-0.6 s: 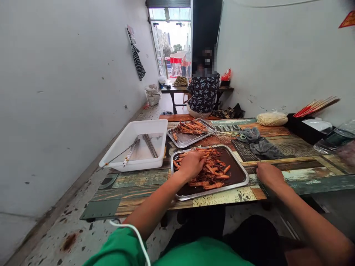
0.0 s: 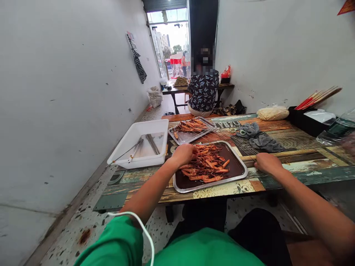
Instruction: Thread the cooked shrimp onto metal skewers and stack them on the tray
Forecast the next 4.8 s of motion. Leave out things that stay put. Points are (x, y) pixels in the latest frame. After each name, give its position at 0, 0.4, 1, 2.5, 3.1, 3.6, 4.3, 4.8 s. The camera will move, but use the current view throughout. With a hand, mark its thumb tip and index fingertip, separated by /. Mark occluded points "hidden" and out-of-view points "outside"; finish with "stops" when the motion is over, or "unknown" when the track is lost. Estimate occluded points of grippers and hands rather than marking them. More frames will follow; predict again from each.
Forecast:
thin metal skewer: hidden (258, 162) (243, 177) (229, 185) stops
left hand: (194, 155)/(196, 154) (190, 159)/(190, 157) (193, 157)/(190, 157) (212, 154)/(213, 150) (214, 149)/(214, 147) (210, 148)/(211, 146) (212, 149)/(214, 146) (213, 149)/(214, 147)
right hand: (253, 163)/(256, 159) (259, 168)/(260, 172) (252, 190)/(246, 188) (243, 210)/(237, 196) (244, 210)/(237, 196) (247, 211)/(240, 196) (247, 213)/(240, 198) (247, 213)/(239, 199)

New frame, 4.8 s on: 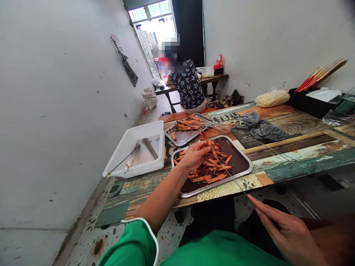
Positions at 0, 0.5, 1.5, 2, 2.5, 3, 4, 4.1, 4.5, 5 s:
thin metal skewer: (235, 181) (236, 181) (236, 179) (236, 177) (235, 178) (234, 173) (237, 175) (239, 177) (235, 176) (232, 175)
left hand: (213, 148)/(213, 145) (213, 148)/(214, 146) (215, 153)/(216, 149) (217, 155)/(217, 150) (218, 157)/(218, 153) (216, 156)/(217, 153) (217, 154)/(215, 154) unknown
right hand: (257, 213)/(246, 198) (259, 215)/(248, 199) (260, 213)/(249, 197) (263, 213)/(250, 196) (256, 210)/(247, 196) (259, 200)/(245, 187) (261, 197)/(248, 191) (258, 196)/(244, 188) (257, 201)/(243, 187) (252, 196)/(238, 189)

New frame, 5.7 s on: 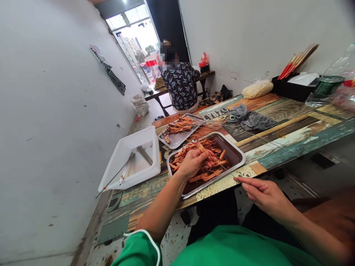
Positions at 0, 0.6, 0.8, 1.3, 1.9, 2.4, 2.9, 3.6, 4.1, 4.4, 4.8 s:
orange cooked shrimp: (203, 149) (203, 148) (206, 150) (207, 154) (208, 154) (209, 156) (207, 155) (207, 155) (209, 150) (209, 151) (207, 155)
left hand: (210, 153)/(214, 155) (209, 150)/(214, 151) (203, 145)/(208, 144) (203, 147)/(205, 148) (204, 147)/(205, 149) (205, 148)/(206, 150) (203, 148)/(205, 149) (203, 149)/(205, 150) (203, 146)/(206, 145) (203, 146)/(206, 146) (202, 146)/(204, 148)
right hand: (242, 184)/(233, 179) (239, 180)/(229, 176) (239, 180)/(229, 176) (241, 182)/(231, 178) (239, 186)/(230, 175) (235, 185)/(225, 173) (229, 179)/(219, 178) (225, 174)/(216, 173) (233, 178)/(225, 168) (231, 178)/(225, 168) (230, 182)/(223, 173)

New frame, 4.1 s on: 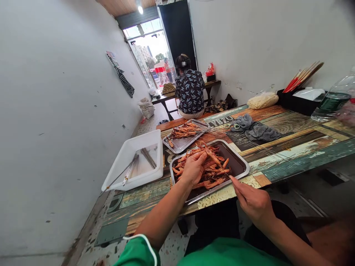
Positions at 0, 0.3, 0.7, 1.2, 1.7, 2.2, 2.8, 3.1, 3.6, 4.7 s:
thin metal skewer: (227, 174) (227, 175) (224, 179) (222, 180) (221, 179) (221, 179) (244, 170) (243, 167) (248, 165) (244, 163)
orange cooked shrimp: (214, 157) (214, 158) (211, 162) (210, 162) (210, 163) (211, 163) (225, 150) (225, 153) (228, 151) (224, 153)
left hand: (208, 153)/(211, 152) (208, 153)/(211, 153) (207, 153)/(209, 155) (206, 153)/(207, 155) (206, 152)/(207, 156) (206, 153)/(208, 155) (202, 150)/(204, 149) (205, 154)/(204, 148) (204, 155)/(205, 147) (206, 158)/(208, 151)
right hand: (236, 188)/(228, 177) (235, 188)/(229, 177) (234, 192)/(226, 181) (227, 186)/(219, 188) (226, 188)/(219, 183) (224, 187)/(219, 182) (254, 182)/(246, 174) (253, 173)/(247, 173) (257, 172)/(250, 170) (259, 172)/(248, 166)

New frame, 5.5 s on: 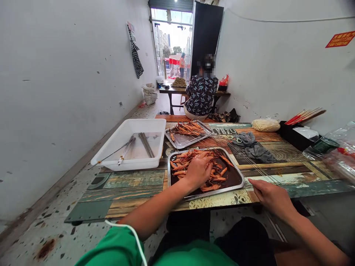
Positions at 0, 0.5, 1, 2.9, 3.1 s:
left hand: (210, 164)/(214, 158) (210, 164)/(214, 159) (211, 165)/(214, 160) (211, 166)/(214, 165) (212, 167)/(213, 166)
right hand: (255, 187)/(247, 181) (259, 188)/(250, 182) (261, 190)/(254, 182) unknown

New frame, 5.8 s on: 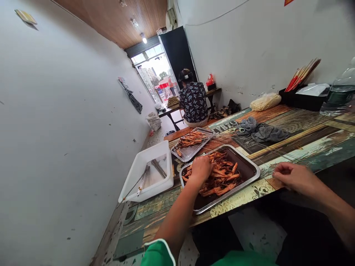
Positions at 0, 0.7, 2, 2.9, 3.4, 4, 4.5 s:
thin metal skewer: hidden (248, 179) (245, 195) (243, 195) (244, 193) (244, 194) (235, 187)
orange cooked shrimp: hidden (210, 156) (209, 164) (209, 163) (210, 162) (209, 160) (211, 163)
left hand: (214, 164)/(208, 166) (210, 161)/(212, 159) (206, 162)/(208, 158) (208, 161)/(209, 159) (210, 162)/(210, 160) (213, 164)/(216, 162) (216, 166)/(219, 165)

